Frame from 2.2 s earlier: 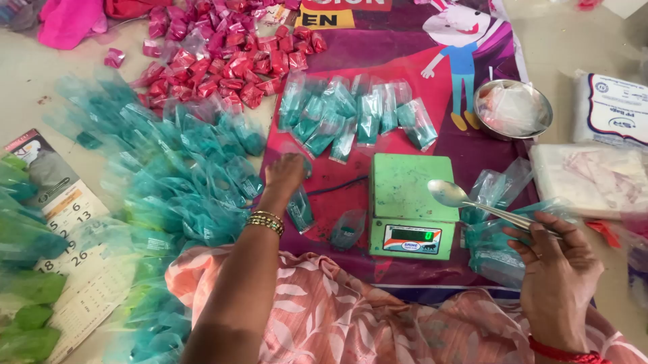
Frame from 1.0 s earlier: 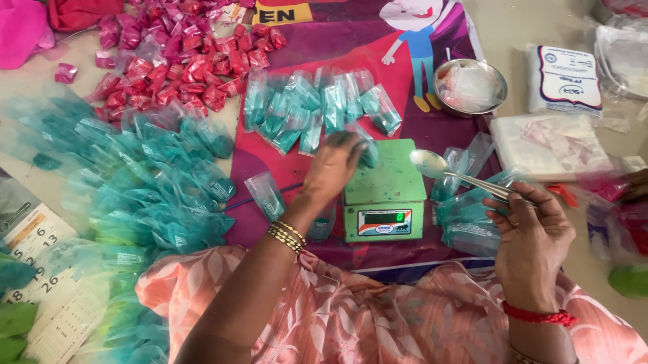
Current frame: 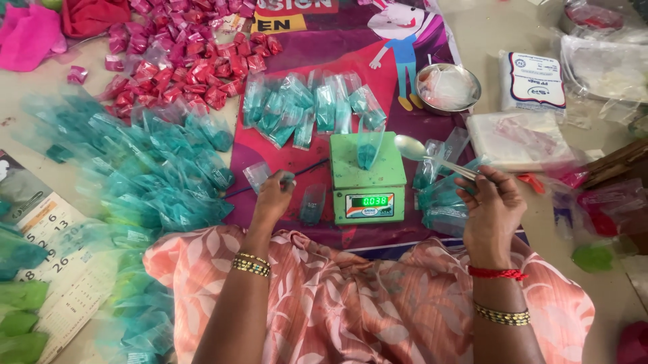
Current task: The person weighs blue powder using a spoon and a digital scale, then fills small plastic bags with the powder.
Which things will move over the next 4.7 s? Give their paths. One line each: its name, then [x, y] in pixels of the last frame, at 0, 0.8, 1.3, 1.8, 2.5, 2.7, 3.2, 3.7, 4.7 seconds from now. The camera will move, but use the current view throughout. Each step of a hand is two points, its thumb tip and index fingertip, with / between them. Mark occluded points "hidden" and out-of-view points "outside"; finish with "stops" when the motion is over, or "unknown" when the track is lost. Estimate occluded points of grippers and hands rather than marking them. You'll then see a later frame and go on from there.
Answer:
steel spoon: [437, 160] [377, 180] [345, 191] [341, 195] [356, 193] [366, 192] [410, 150] [431, 123] [432, 121]
nearly empty open bag of blue powder: [312, 205] [325, 198] [327, 197] [330, 197] [330, 200] [332, 198] [322, 195] stops
left hand: [294, 182]/[290, 177] [316, 177]/[319, 183] [319, 177]/[322, 186] [320, 176]/[322, 185] [322, 176]/[324, 186] [321, 173]/[323, 183] [309, 170]/[317, 179] [309, 171]/[315, 179] [306, 167]/[313, 175]
right hand: [482, 177]/[482, 170] [348, 196]/[338, 179] [353, 189]/[347, 180] [353, 194]/[346, 184] [375, 187]/[368, 181] [388, 188]/[385, 183] [446, 156]/[445, 150] [464, 129]/[463, 124] [468, 133]/[468, 125]

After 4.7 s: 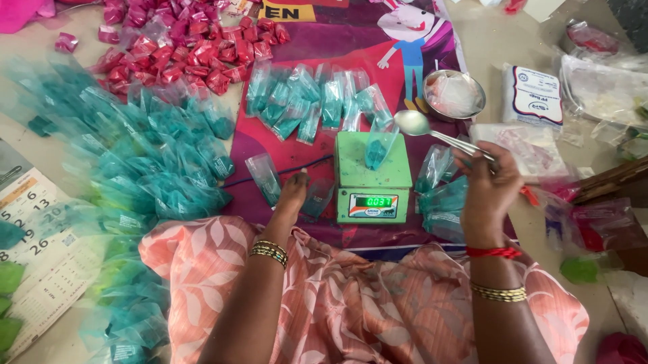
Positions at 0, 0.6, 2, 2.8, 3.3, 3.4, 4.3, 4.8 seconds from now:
steel spoon: [441, 136] [470, 129] [446, 145] [443, 152] [444, 155] stops
small clear bag of blue powder: [378, 148] [378, 148] [248, 123] [255, 129] stops
small clear bag of blue powder: [288, 120] [288, 120] [288, 120] [288, 120] [288, 120] [299, 125] [293, 133] [293, 149]
left hand: [302, 171]/[307, 178] [297, 174]/[298, 186] [239, 122]/[232, 116] [299, 116]/[302, 110] [295, 114]/[297, 105] [288, 111]/[286, 105] [289, 144]/[285, 137] [291, 146]/[286, 143]
right hand: [477, 153]/[477, 145] [508, 159]/[509, 152] [484, 169]/[487, 165] [484, 170]/[484, 165] [485, 171]/[485, 167] stops

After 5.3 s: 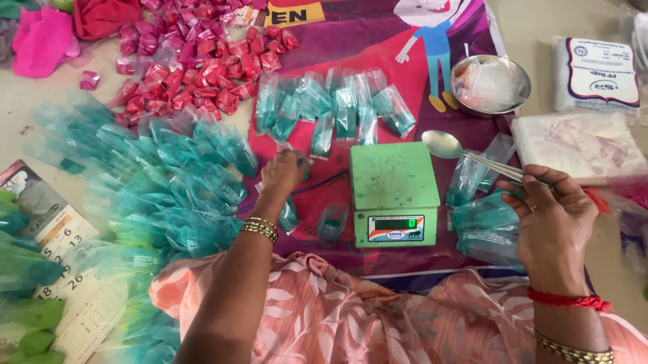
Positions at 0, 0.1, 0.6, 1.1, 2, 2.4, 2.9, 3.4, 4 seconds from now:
steel spoon: [476, 158] [474, 158] [477, 156] [485, 153] [482, 139] [481, 135] [477, 136] [483, 131] [482, 136]
small clear bag of blue powder: [299, 164] [298, 164] [300, 157] [378, 156] [379, 143] [379, 143] [379, 143] [379, 143] [388, 112]
left hand: [310, 166]/[301, 162] [300, 156]/[296, 152] [308, 157]/[304, 154] [383, 153]/[378, 149] [352, 158]/[348, 132] [301, 175]/[298, 168] [368, 139]/[365, 118] [361, 135]/[360, 120] [387, 134]/[397, 120]
right hand: [530, 179]/[529, 171] [528, 178]/[528, 170] [534, 178]/[534, 170] [539, 176]/[538, 168] [530, 160]/[530, 155] [532, 157]/[531, 151] [528, 156]/[528, 151] [537, 155]/[537, 148] [538, 158]/[537, 150]

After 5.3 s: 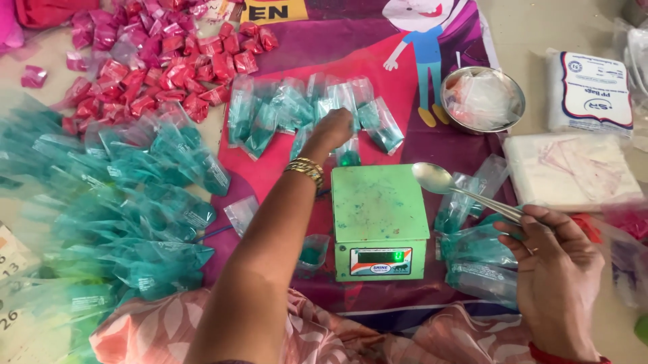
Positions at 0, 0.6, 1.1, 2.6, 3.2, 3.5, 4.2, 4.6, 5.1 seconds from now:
steel spoon: [468, 194] [468, 201] [475, 200] [482, 179] [380, 220] [367, 220] [343, 220] [334, 225] [350, 228]
small clear bag of blue powder: [347, 145] [286, 170] [281, 170] [375, 172] stops
nearly empty open bag of blue powder: [313, 253] [313, 253] [313, 253] [313, 253] [313, 253] [310, 233] [314, 219] [321, 217] [317, 225]
left hand: [349, 128]/[348, 124] [294, 175]/[291, 162] [283, 171]/[279, 161] [264, 197]/[262, 198] [296, 192]/[304, 198] [307, 197]/[312, 201] [309, 195]/[313, 201] [310, 203]/[314, 205] [311, 197]/[320, 202]
right hand: [533, 222]/[531, 213] [529, 228]/[529, 217] [539, 226]/[537, 217] [537, 205]/[535, 199] [425, 222]/[423, 210] [340, 234]/[328, 219] [369, 221]/[361, 214] [351, 232]/[343, 220] [372, 231]/[366, 225]

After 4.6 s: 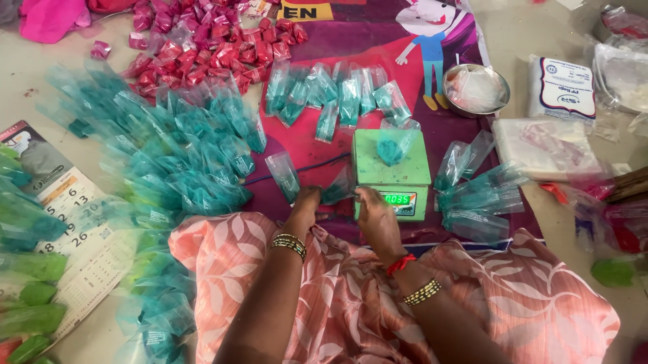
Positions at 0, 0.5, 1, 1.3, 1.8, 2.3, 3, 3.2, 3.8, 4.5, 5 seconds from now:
steel spoon: [350, 192] [362, 198] [382, 186] [422, 167] [446, 141] [435, 121] [423, 110] [400, 122] [465, 115] [466, 132] [398, 111]
nearly empty open bag of blue powder: [337, 188] [335, 192] [333, 189] [325, 195] [318, 202] [308, 190] stops
left hand: [320, 186]/[322, 190] [321, 180]/[329, 185] [319, 179]/[329, 188] [307, 182]/[312, 192] [304, 183]/[308, 203] [309, 182]/[304, 185] [311, 178]/[308, 184] [313, 181]/[309, 182] [302, 169]/[296, 172] [288, 157]/[285, 157] [347, 162]/[340, 148]
right hand: [365, 199]/[359, 188] [381, 201]/[376, 196] [422, 197]/[418, 193] [467, 184]/[463, 179] [496, 155]/[492, 149] [479, 114]/[472, 109] [459, 93]/[446, 87] [428, 117]/[413, 108] [509, 134]/[510, 126] [510, 146]/[512, 138] [423, 110]/[410, 89]

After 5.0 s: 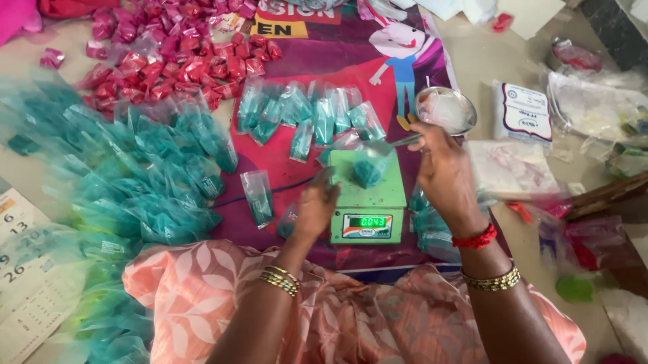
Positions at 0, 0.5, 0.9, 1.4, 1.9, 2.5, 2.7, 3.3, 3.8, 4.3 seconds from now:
steel spoon: [403, 142] [396, 146] [408, 148] [415, 145] [423, 138] [407, 154] [365, 182] [375, 163] [393, 132] [394, 138]
small clear bag of blue powder: [338, 148] [338, 148] [338, 148] [340, 146] [312, 134] [318, 126] stops
left hand: [339, 185]/[332, 170] [377, 186]/[365, 163] [359, 176]/[355, 161] [335, 146]/[328, 138] [301, 133]/[296, 130] [285, 184]/[283, 182] [284, 188]/[284, 186] [281, 180]/[281, 181] stops
right hand: [429, 142]/[418, 120] [414, 137]/[407, 128] [428, 140]/[420, 132] [457, 140]/[451, 132] [468, 135]/[461, 126] [455, 155]/[449, 150] [401, 181]/[398, 173] [420, 176]/[417, 164] [412, 131]/[398, 111] [412, 130]/[405, 123]

